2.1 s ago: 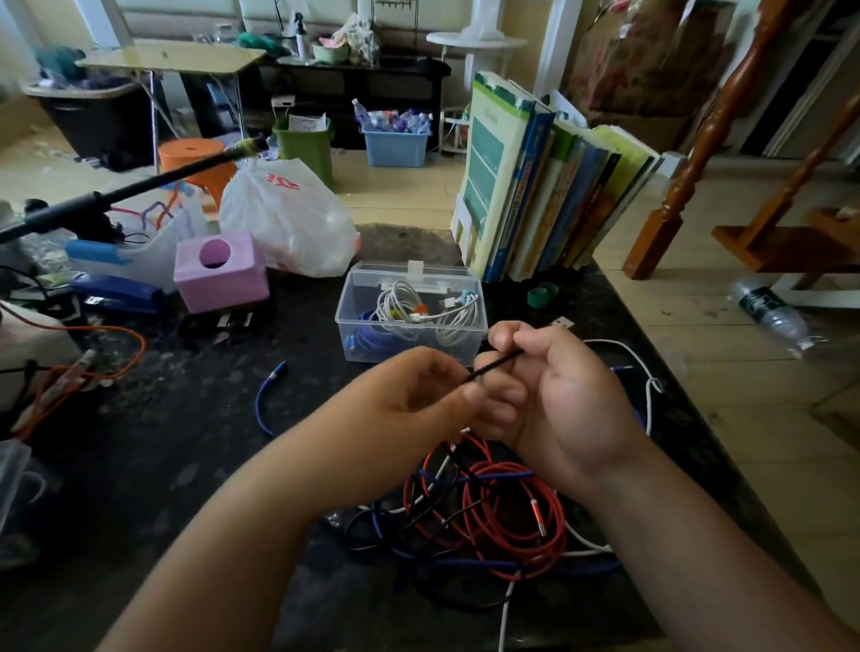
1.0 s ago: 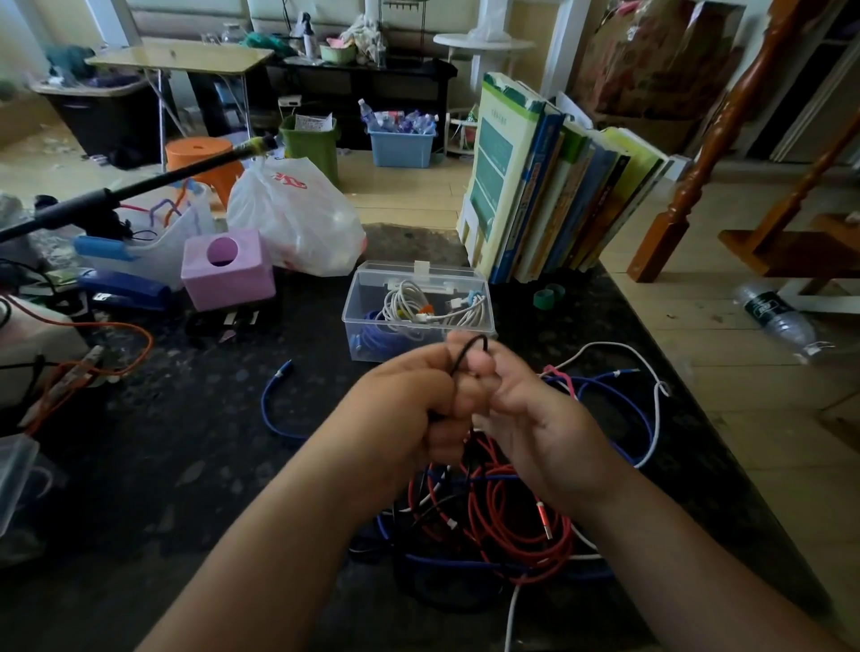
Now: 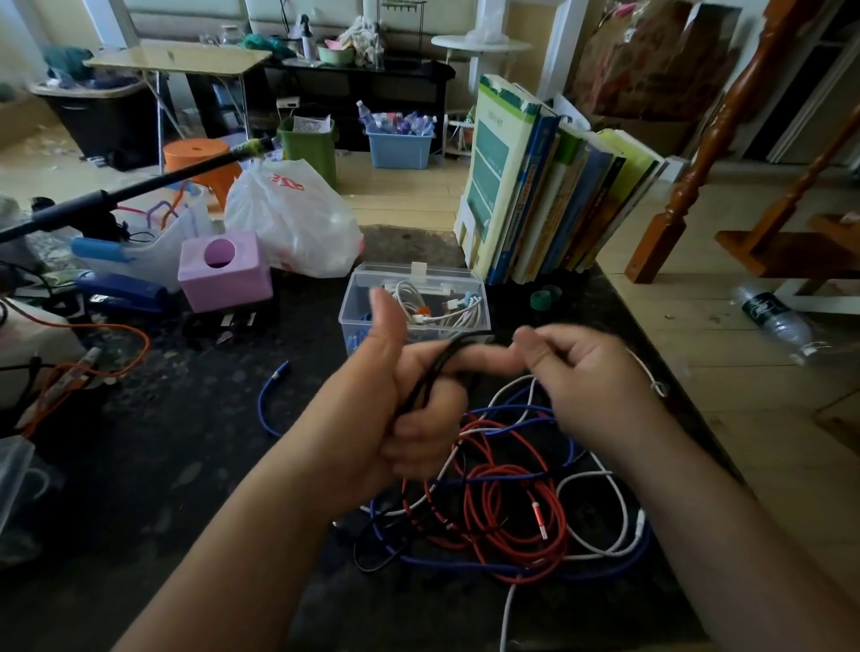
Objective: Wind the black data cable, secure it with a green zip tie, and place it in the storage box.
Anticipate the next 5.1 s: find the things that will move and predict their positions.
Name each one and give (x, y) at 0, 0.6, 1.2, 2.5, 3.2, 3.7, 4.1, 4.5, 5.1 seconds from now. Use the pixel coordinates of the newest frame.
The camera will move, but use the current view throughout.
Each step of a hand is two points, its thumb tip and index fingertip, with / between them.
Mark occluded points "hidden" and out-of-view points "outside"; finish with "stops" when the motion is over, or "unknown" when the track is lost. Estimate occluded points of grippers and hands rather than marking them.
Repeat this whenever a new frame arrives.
black data cable: (437, 366) (375, 388) (435, 360) (436, 402) (346, 360) (431, 366) (368, 359) (459, 395) (476, 379)
left hand: (393, 287)/(521, 371) (332, 299)/(392, 286) (341, 278)/(428, 407) (411, 313)/(468, 437) (281, 269)/(386, 299) (342, 274)/(437, 399) (323, 265)/(391, 297) (424, 311)/(464, 430) (466, 297)/(487, 344)
right hand: (517, 324)/(504, 357) (357, 484)/(357, 480) (496, 334)/(498, 359) (507, 315)/(488, 371) (334, 516)/(314, 550) (480, 345)/(477, 396) (348, 511)/(343, 563) (486, 359)/(475, 371) (478, 450)/(477, 475)

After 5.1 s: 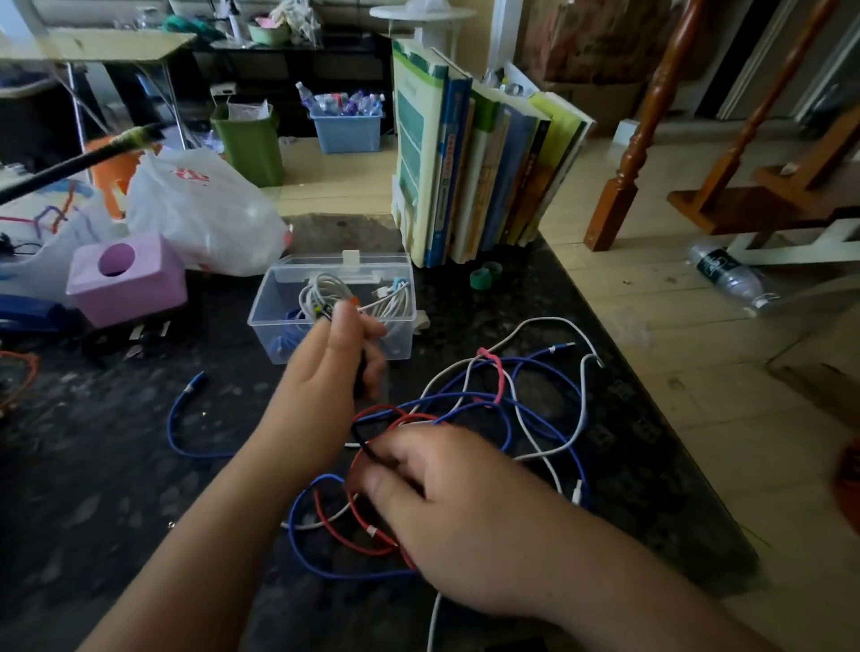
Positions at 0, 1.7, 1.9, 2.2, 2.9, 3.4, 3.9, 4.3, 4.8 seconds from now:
black data cable: (360, 379) (398, 387) (381, 350) (389, 360) (412, 360) (400, 365) (371, 360) (359, 397) (331, 398)
green strap tie: (492, 270) (492, 270) (492, 270) (492, 270) (492, 270) (494, 269) (480, 265) (397, 406) (365, 378)
beige rolled strap tie: (421, 320) (421, 320) (421, 320) (421, 321) (466, 338) (445, 319) stops
left hand: (342, 287)/(385, 336) (390, 333)/(417, 388) (362, 314)/(368, 375) (379, 333)/(365, 386) (409, 336)/(393, 379) (402, 345)/(385, 387) (373, 334)/(396, 363) (385, 374)/(388, 420) (368, 383)/(375, 421)
right hand: (354, 461)/(362, 486) (405, 429)/(403, 461) (449, 358)/(450, 376) (416, 321)/(417, 290) (455, 342)/(453, 336) (510, 296)/(502, 267) (481, 262)/(484, 277) (396, 414)/(385, 426) (379, 391)/(370, 379)

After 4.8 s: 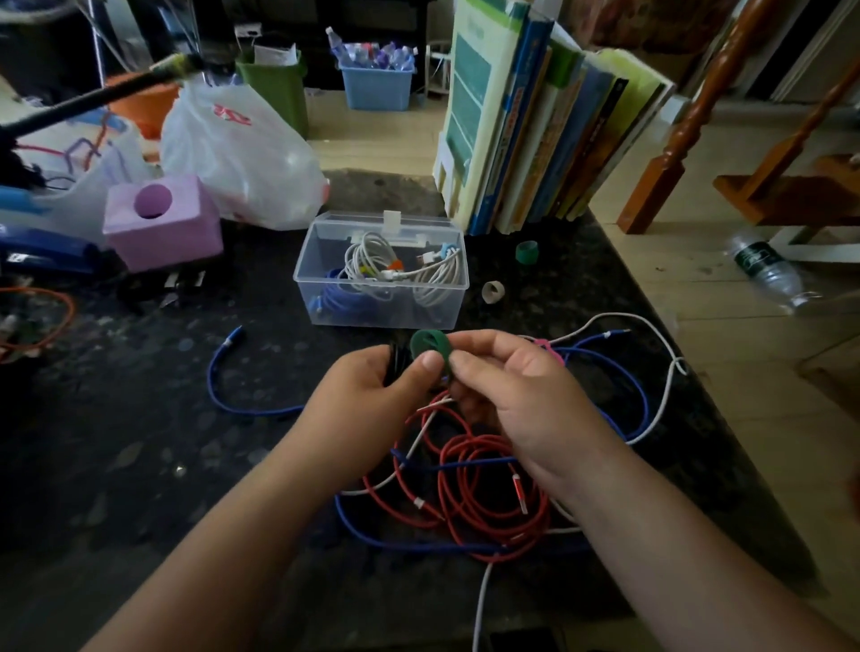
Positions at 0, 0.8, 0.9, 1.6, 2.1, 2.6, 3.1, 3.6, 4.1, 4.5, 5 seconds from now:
black data cable: (396, 364) (413, 375) (418, 384) (452, 417) (423, 412) (398, 408) (421, 397) (440, 397) (442, 391) (458, 378) (495, 355)
green strap tie: (430, 345) (462, 373) (468, 370) (526, 386) (513, 402) (419, 410) hidden hidden hidden hidden hidden
left hand: (436, 352)/(442, 392) (451, 365)/(439, 411) (452, 384)/(444, 422) (500, 433)/(492, 469) (461, 354)/(468, 436) (386, 330)/(402, 385) (414, 325)/(429, 380) (438, 340)/(495, 380) (441, 312)/(487, 379) (465, 331)/(470, 360) (485, 367)/(502, 386)
right hand: (445, 361)/(435, 348) (479, 379)/(459, 362) (484, 366)/(478, 365) (586, 282)/(577, 304) (521, 328)/(499, 338) (430, 419)/(421, 405) (426, 433)/(424, 411) (420, 439)/(432, 438) (420, 433)/(412, 421) (431, 407)/(440, 415) (466, 378)/(470, 379)

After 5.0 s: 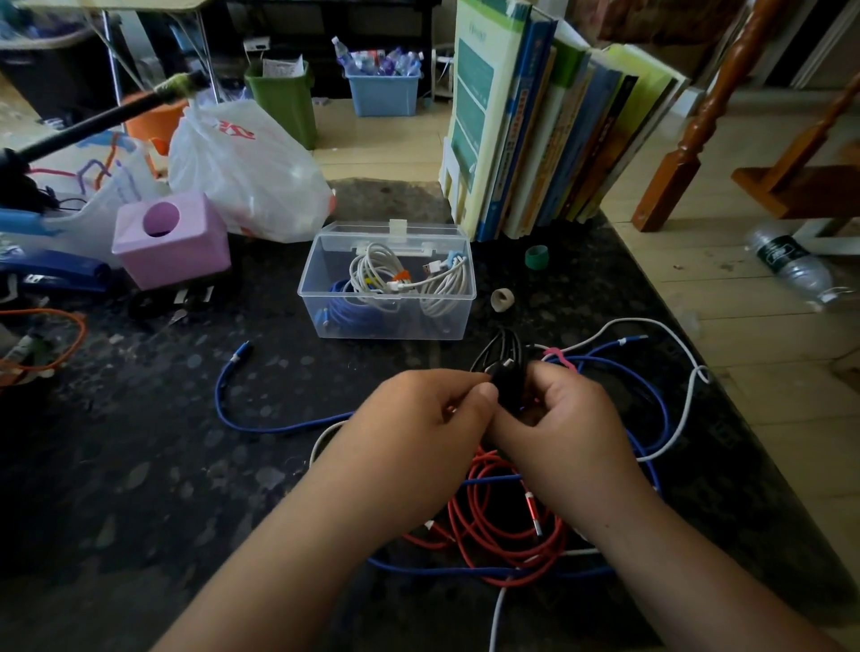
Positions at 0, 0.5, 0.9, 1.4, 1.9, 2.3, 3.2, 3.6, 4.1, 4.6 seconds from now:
black data cable: (503, 372) (479, 393) (460, 390) (468, 384) (471, 371) (446, 356) (463, 369) (455, 409) (449, 414) (459, 401)
green strap tie: hidden hidden hidden (465, 430) (468, 410) (465, 382) (477, 392) (482, 397) (463, 414) (433, 400)
left hand: (492, 386)/(510, 405) (513, 427)/(466, 446) (466, 403)/(450, 428) (459, 396)/(448, 423) (458, 389)/(475, 404) (457, 385)/(474, 363) (501, 388)/(495, 445) (475, 360)/(483, 365) (468, 443)/(488, 393) (436, 419)/(448, 393)
right hand: (473, 397)/(476, 397) (479, 432)/(498, 440) (458, 446)/(448, 434) (462, 433)/(460, 420) (467, 411)/(478, 404) (467, 393)/(457, 370) (492, 403)/(453, 384) (461, 426)/(446, 429) (453, 437)/(464, 380) (439, 426)/(444, 392)

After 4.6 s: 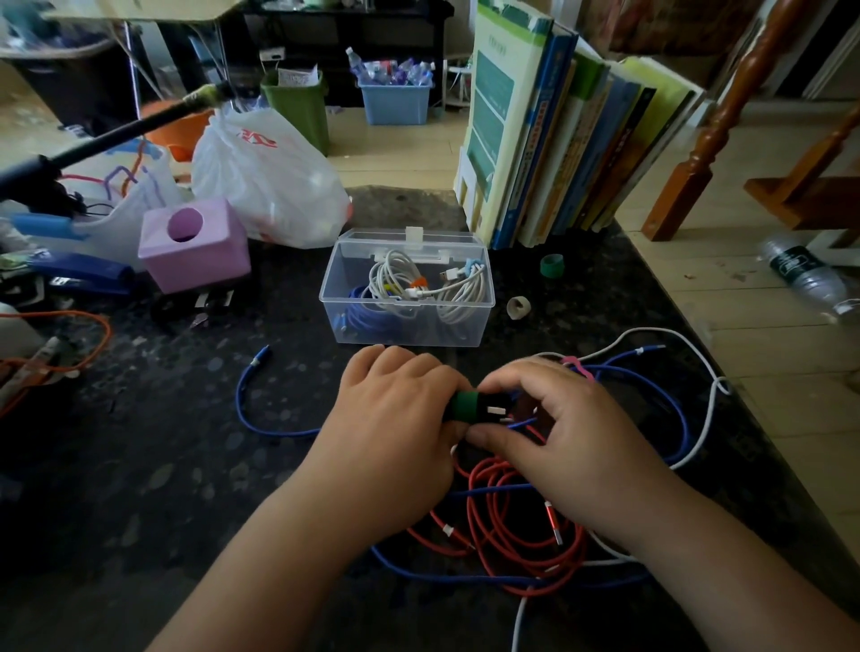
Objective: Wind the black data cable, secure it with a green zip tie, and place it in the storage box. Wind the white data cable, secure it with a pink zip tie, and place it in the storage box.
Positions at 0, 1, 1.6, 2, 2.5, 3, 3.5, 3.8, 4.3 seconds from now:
black data cable: (486, 407) (410, 300) stops
green strap tie: (462, 406) (414, 283) stops
clear plastic storage box: (407, 290) (407, 291) (366, 299) (332, 322) (361, 311) stops
red cable: (513, 524) (513, 524) (513, 524) (513, 524) (513, 524) (513, 522) (512, 512) (516, 514) (512, 507)
pink tie: (578, 367) (578, 367) (578, 367) (578, 367) (578, 367) (578, 367) (578, 367) (595, 390) (583, 374)
left hand: (461, 425)/(472, 400) (439, 388)/(433, 362) (400, 381)/(360, 327) (402, 388)/(364, 359) (432, 400)/(397, 346) (434, 362)/(432, 380) (352, 311)/(369, 337) (358, 315)/(373, 332) (379, 326)/(396, 343)
right hand: (466, 432)/(469, 399) (479, 257)/(495, 242) (446, 309)/(442, 292) (426, 321)/(424, 302) (443, 301)/(437, 325) (511, 434)/(504, 413) (529, 402)/(513, 400) (586, 401)/(593, 407) (571, 373)/(582, 398)

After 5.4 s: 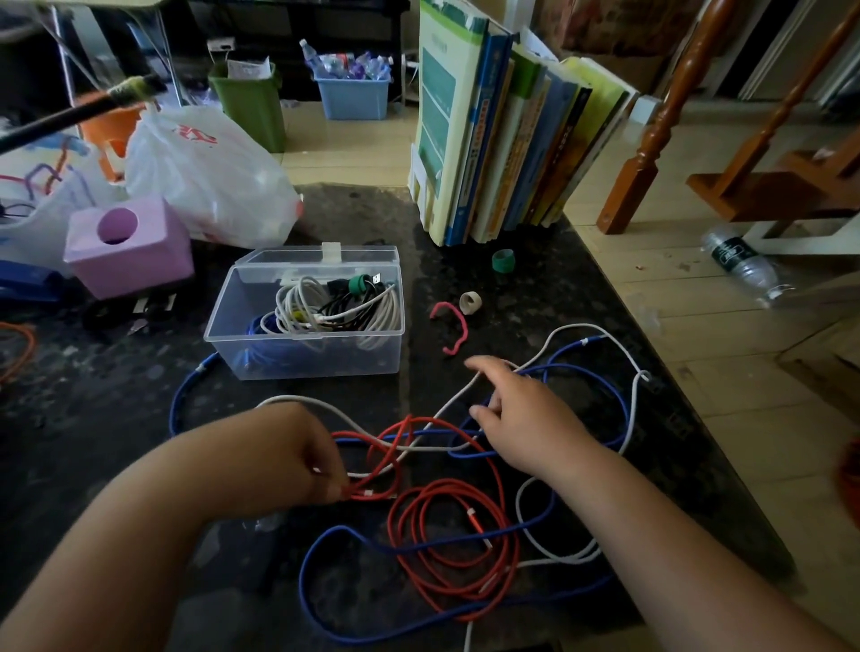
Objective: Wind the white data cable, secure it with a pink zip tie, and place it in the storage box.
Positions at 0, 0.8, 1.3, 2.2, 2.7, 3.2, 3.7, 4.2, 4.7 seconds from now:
red cable: (443, 518) (457, 543) (427, 532) (411, 547) (379, 544) (345, 534) (339, 521) (354, 553) (355, 522)
white data cable: (457, 410) (346, 422) (410, 270) (436, 290) (412, 420) (495, 295) (421, 338) (417, 358) (592, 270)
long blue cable: (497, 450) (497, 450) (497, 450) (429, 458) (434, 475) (417, 481) (412, 488) (417, 548) (424, 481)
left hand: (339, 496)/(354, 499) (430, 474)/(441, 441) (400, 340)/(367, 279) (419, 372)/(419, 380) (371, 363)/(360, 390) (382, 369)/(352, 404) (378, 349)/(366, 390) (420, 384)/(424, 386) (393, 380)/(384, 394)
right hand: (469, 403)/(460, 370) (370, 412)/(361, 427) (458, 280)/(438, 287) (422, 305)/(380, 355) (400, 371)/(415, 335) (496, 253)/(507, 319) (404, 393)/(422, 338) (394, 356)/(405, 370) (616, 184)/(627, 279)

